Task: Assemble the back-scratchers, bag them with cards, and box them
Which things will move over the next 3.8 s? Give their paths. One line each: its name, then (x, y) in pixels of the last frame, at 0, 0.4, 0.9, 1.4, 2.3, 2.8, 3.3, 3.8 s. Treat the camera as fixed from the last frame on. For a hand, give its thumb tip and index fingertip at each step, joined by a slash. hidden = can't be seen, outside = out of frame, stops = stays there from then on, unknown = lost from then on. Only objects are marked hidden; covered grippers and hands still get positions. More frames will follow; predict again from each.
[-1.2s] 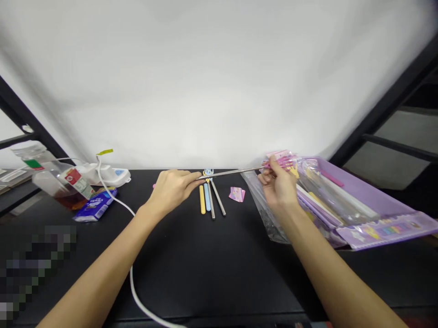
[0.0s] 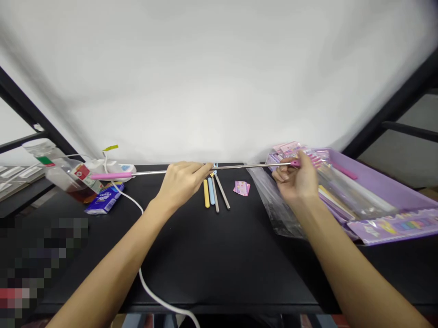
pink telescopic back-scratcher: (208, 169) (196, 179) (223, 177) (240, 175) (225, 172) (217, 166) (219, 172) (235, 163)
left hand: (209, 172)/(210, 167) (219, 180)/(217, 174) (210, 186)/(208, 179) (213, 186)/(206, 184) (204, 177)/(201, 177) (198, 171)/(199, 169) (207, 178)/(205, 174) (184, 168)/(182, 164)
right hand: (299, 145)/(292, 161) (268, 148)/(266, 167) (278, 146)/(266, 168) (279, 150)/(262, 172) (276, 148)/(275, 162) (312, 141)/(302, 161) (334, 136)/(306, 160) (367, 137)/(328, 160)

